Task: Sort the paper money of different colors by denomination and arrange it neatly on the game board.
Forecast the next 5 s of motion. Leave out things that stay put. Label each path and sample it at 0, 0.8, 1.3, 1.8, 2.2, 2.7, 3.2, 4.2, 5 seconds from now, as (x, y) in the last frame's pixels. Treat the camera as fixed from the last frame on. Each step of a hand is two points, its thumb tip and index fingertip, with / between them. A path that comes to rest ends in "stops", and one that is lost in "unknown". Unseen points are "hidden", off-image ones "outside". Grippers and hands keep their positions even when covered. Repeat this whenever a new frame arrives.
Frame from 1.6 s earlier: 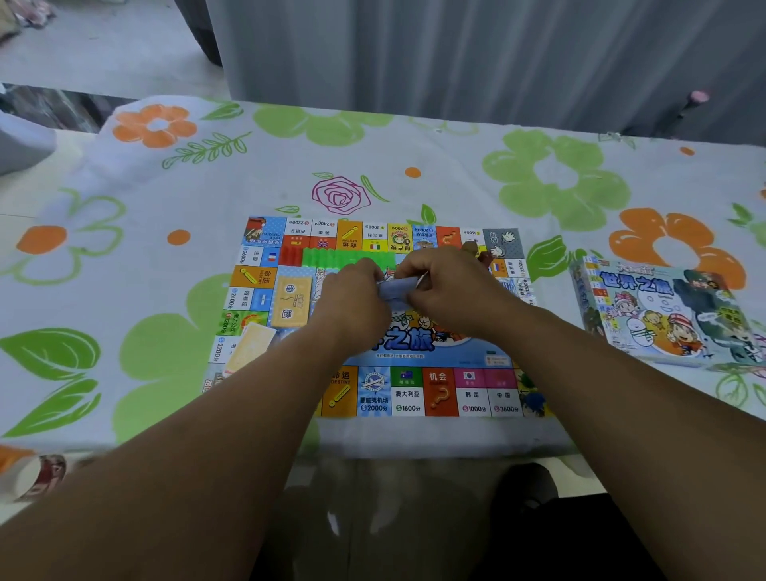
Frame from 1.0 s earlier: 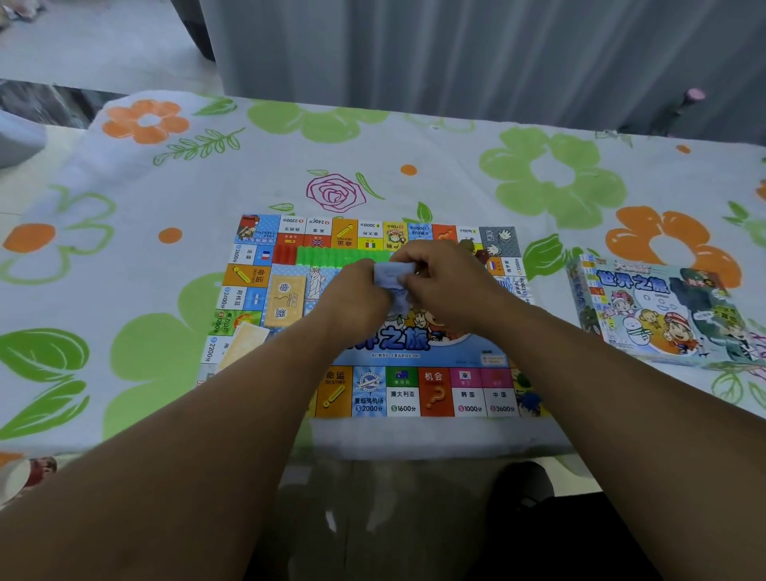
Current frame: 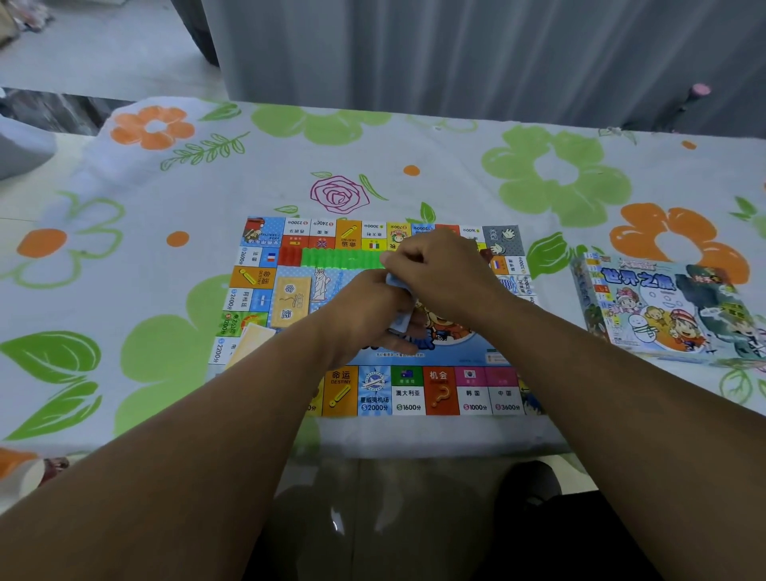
stack of light blue cards: (401, 302) (401, 294) (404, 297) (390, 287) (390, 283) (396, 287) (397, 290) (387, 299) (395, 315)
left hand: (410, 298)/(421, 293) (402, 293)/(417, 288) (405, 297)/(418, 288) (396, 284)/(417, 283) (391, 277)/(415, 276) (380, 274)/(384, 280) (380, 289)/(377, 287) (358, 302)/(365, 290) (379, 313)/(380, 305)
right hand: (384, 250)/(405, 284) (381, 240)/(428, 273) (382, 239)/(431, 274) (405, 261)/(394, 256) (407, 254)/(394, 250) (410, 263)/(402, 258) (409, 268)/(402, 261) (404, 306)/(411, 303) (390, 303)/(410, 303)

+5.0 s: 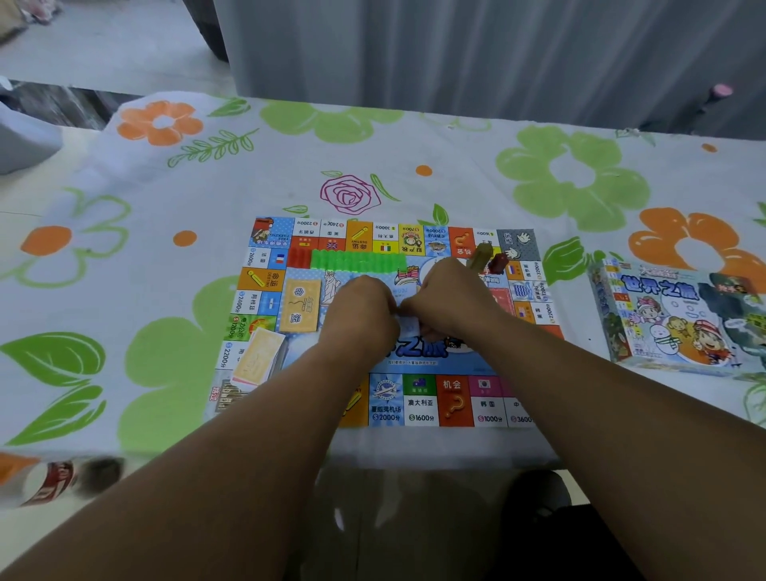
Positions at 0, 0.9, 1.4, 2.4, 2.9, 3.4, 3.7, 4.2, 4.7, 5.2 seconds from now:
stack of mixed paper money: (260, 357) (260, 357) (260, 357) (260, 357) (260, 357) (260, 357) (260, 357) (260, 378) (260, 384) (256, 403)
left hand: (390, 318)/(392, 310) (375, 309)/(380, 288) (346, 295)/(357, 283) (370, 321)/(368, 311) (375, 320)/(374, 319) (300, 300)/(306, 296) (254, 339)/(247, 340) (269, 353)/(256, 352) (268, 364)/(261, 364) (275, 382)/(308, 371)
right hand: (402, 308)/(423, 309) (390, 305)/(415, 289) (419, 290)/(432, 287) (430, 310)/(425, 300) (430, 308)/(428, 308) (369, 309)/(369, 302) (292, 351)/(310, 339) (281, 363)/(295, 355) (284, 368)/(287, 365) (281, 365)/(279, 362)

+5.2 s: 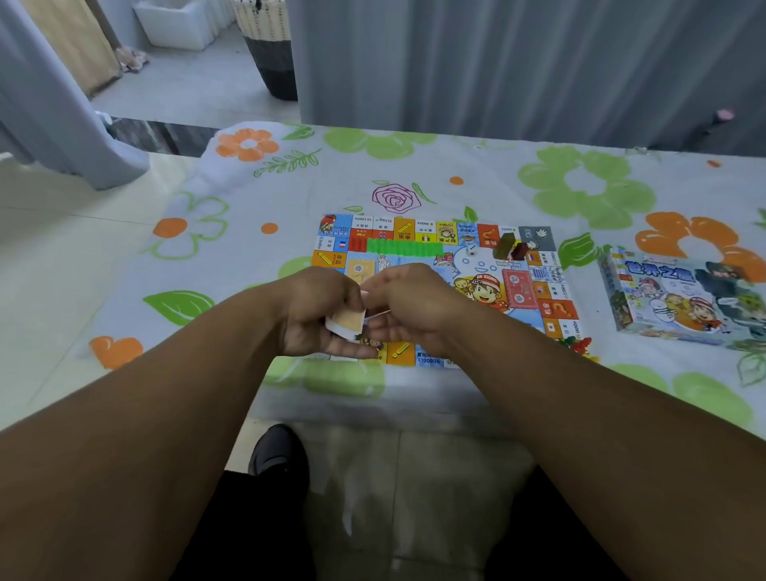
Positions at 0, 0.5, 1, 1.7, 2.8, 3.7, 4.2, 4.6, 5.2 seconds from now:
stack of mixed paper money: (346, 319) (326, 323) (307, 315) (261, 299) (300, 300) (293, 302) (272, 303) (263, 312) (297, 303)
yellow banknote: hidden hidden (316, 317) (320, 335) (308, 340) (308, 340) (308, 340) hidden hidden
pink banknote: hidden hidden hidden (269, 300) (337, 300) (358, 333) stops
yellow banknote: hidden hidden hidden hidden (307, 298) (299, 302) (316, 303) (316, 332) (310, 344)
pink banknote: hidden hidden hidden hidden hidden hidden (278, 303) (269, 312) (320, 305)
left hand: (353, 314)/(377, 307) (340, 319)/(362, 311) (324, 321)/(333, 308) (282, 306)/(284, 300) (325, 310)/(331, 295) (305, 305)/(318, 294) (300, 312)/(298, 301) (281, 302)/(287, 293) (320, 312)/(324, 300)
right hand: (359, 301)/(357, 298) (340, 296)/(336, 293) (318, 303)/(332, 301) (334, 323)/(345, 321) (345, 290)/(351, 294) (360, 310)/(383, 316) (335, 294)/(336, 294) (327, 318)/(340, 317) (335, 293)/(337, 290)

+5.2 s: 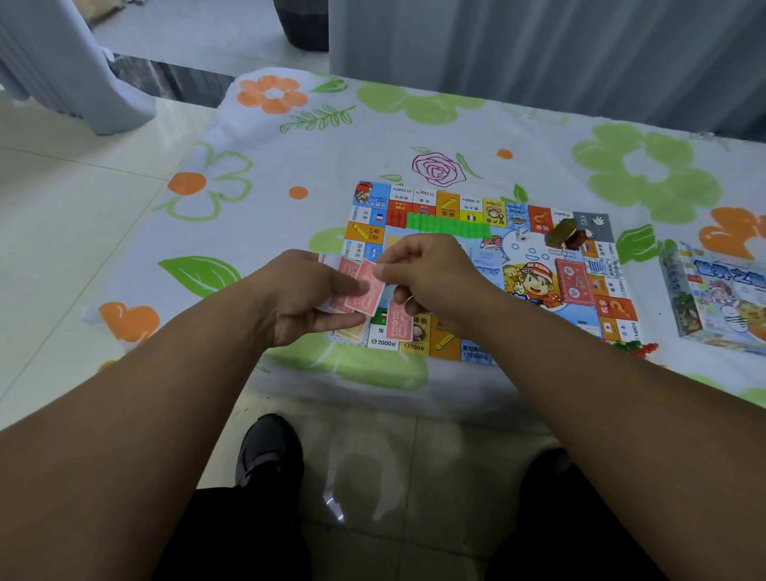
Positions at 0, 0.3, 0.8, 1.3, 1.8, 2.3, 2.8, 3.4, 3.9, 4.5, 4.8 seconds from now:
stack of mixed paper money: (341, 284) (339, 288) (353, 287) (346, 283) (344, 287) (302, 284) (318, 287) (305, 284) (324, 285) (333, 285) (331, 286)
pink banknote: (367, 287) (401, 313) (401, 320) hidden hidden hidden hidden hidden hidden hidden hidden
pink banknote: (345, 284) (345, 288) (369, 292) (400, 313) (399, 325) (399, 325) (399, 325) (399, 325) (399, 325) hidden hidden
yellow banknote: hidden hidden hidden (354, 284) (355, 291) (355, 312) (356, 314) hidden hidden hidden hidden
yellow banknote: hidden hidden hidden hidden hidden (306, 285) (329, 291) (351, 308) (357, 320) stops
pink banknote: hidden hidden hidden hidden hidden hidden hidden (310, 285) (340, 290) (399, 316) (396, 324)
left hand: (362, 294)/(366, 281) (356, 281)/(360, 276) (366, 299)/(374, 281) (365, 290)/(371, 282) (357, 298)/(367, 283) (321, 296)/(321, 282) (330, 301)/(339, 285) (323, 295)/(323, 285) (339, 299)/(347, 282) (349, 299)/(355, 284) (351, 301)/(356, 286)
right hand: (380, 273)/(382, 271) (407, 297)/(412, 295) (383, 259)/(389, 277) (410, 298)/(414, 298) (370, 267)/(378, 279) (370, 296)/(376, 297) (354, 259)/(363, 275) (362, 292)/(372, 293) (351, 263)/(361, 273) (401, 296)/(408, 297) (369, 269)/(381, 283)

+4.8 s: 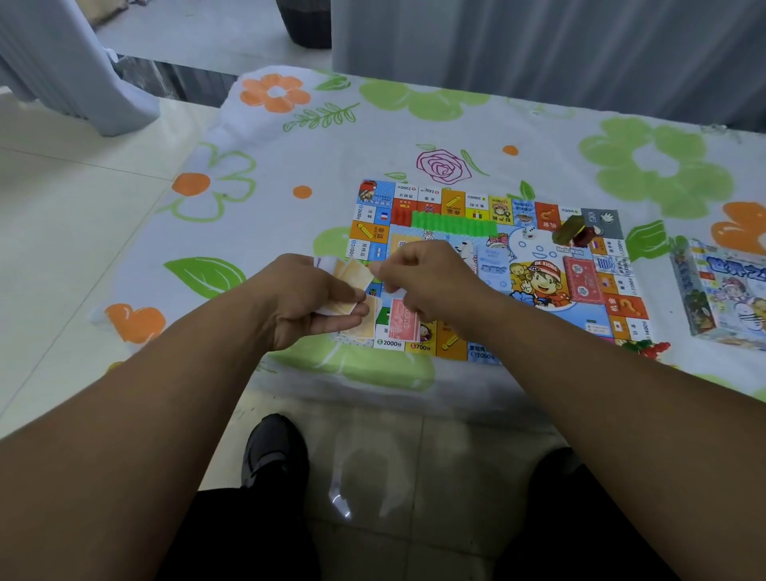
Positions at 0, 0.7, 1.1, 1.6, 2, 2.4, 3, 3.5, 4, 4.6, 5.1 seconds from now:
stack of mixed paper money: (336, 286) (310, 293) (320, 288) (313, 293) (323, 287) (313, 281) (339, 284) (347, 291) (362, 288) (381, 290) (382, 288)
yellow banknote: (352, 283) (359, 314) (361, 318) hidden hidden hidden hidden hidden hidden hidden hidden
yellow banknote: hidden (315, 294) (338, 293) (362, 309) (363, 316) hidden hidden hidden hidden hidden hidden
yellow banknote: hidden hidden hidden (316, 294) (335, 289) (363, 295) (364, 329) stops
pink banknote: hidden hidden hidden hidden hidden (320, 282) (352, 288) (406, 309) (405, 324) stops
blue banknote: hidden hidden hidden hidden hidden hidden hidden (353, 291) (377, 291) (450, 316) (450, 328)
left hand: (357, 302)/(362, 286) (315, 289)/(328, 279) (340, 302)/(347, 284) (327, 285)/(334, 280) (342, 299)/(347, 283) (335, 292)/(335, 282) (354, 296)/(362, 281) (363, 283)/(372, 278) (376, 297)/(388, 281) (403, 281)/(407, 280) (388, 294)/(404, 277)
right hand: (375, 269)/(387, 283) (372, 294)/(378, 297) (350, 269)/(359, 278) (372, 290)/(380, 290) (359, 258)/(366, 274) (377, 282)/(383, 282) (369, 259)/(376, 276) (417, 294)/(426, 296) (410, 269)/(416, 285) (459, 295)/(464, 303) (449, 294)/(466, 304)

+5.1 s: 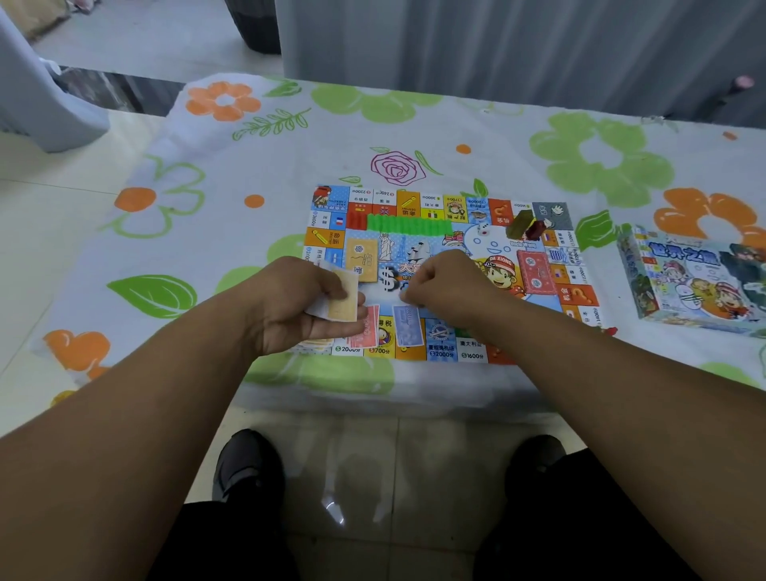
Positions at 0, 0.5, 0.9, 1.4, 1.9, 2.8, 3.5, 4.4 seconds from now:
stack of mixed paper money: (335, 295) (279, 295) (267, 303) (279, 297) (266, 302) (259, 305) (272, 297) (271, 294)
yellow banknote: (342, 296) (328, 298) (320, 320) (319, 329) hidden hidden hidden hidden
yellow banknote: hidden (284, 295) (274, 301) (308, 300) (317, 312) hidden hidden hidden
yellow banknote: hidden hidden hidden hidden (266, 302) (313, 308) (316, 329) hidden
yellow banknote: hidden hidden hidden hidden hidden (262, 305) (294, 299) (316, 319)
left hand: (341, 300)/(357, 282) (301, 296)/(305, 289) (271, 305)/(288, 293) (302, 304)/(306, 290) (271, 296)/(286, 287) (267, 295)/(279, 286) (292, 310)/(300, 290) (280, 306)/(291, 290)
right hand: (404, 295)/(422, 304) (341, 285)/(348, 286) (330, 299)/(347, 300) (309, 282)/(320, 285) (317, 295)/(332, 296) (328, 288)/(332, 290) (300, 278)/(308, 281) (316, 271)/(325, 276)

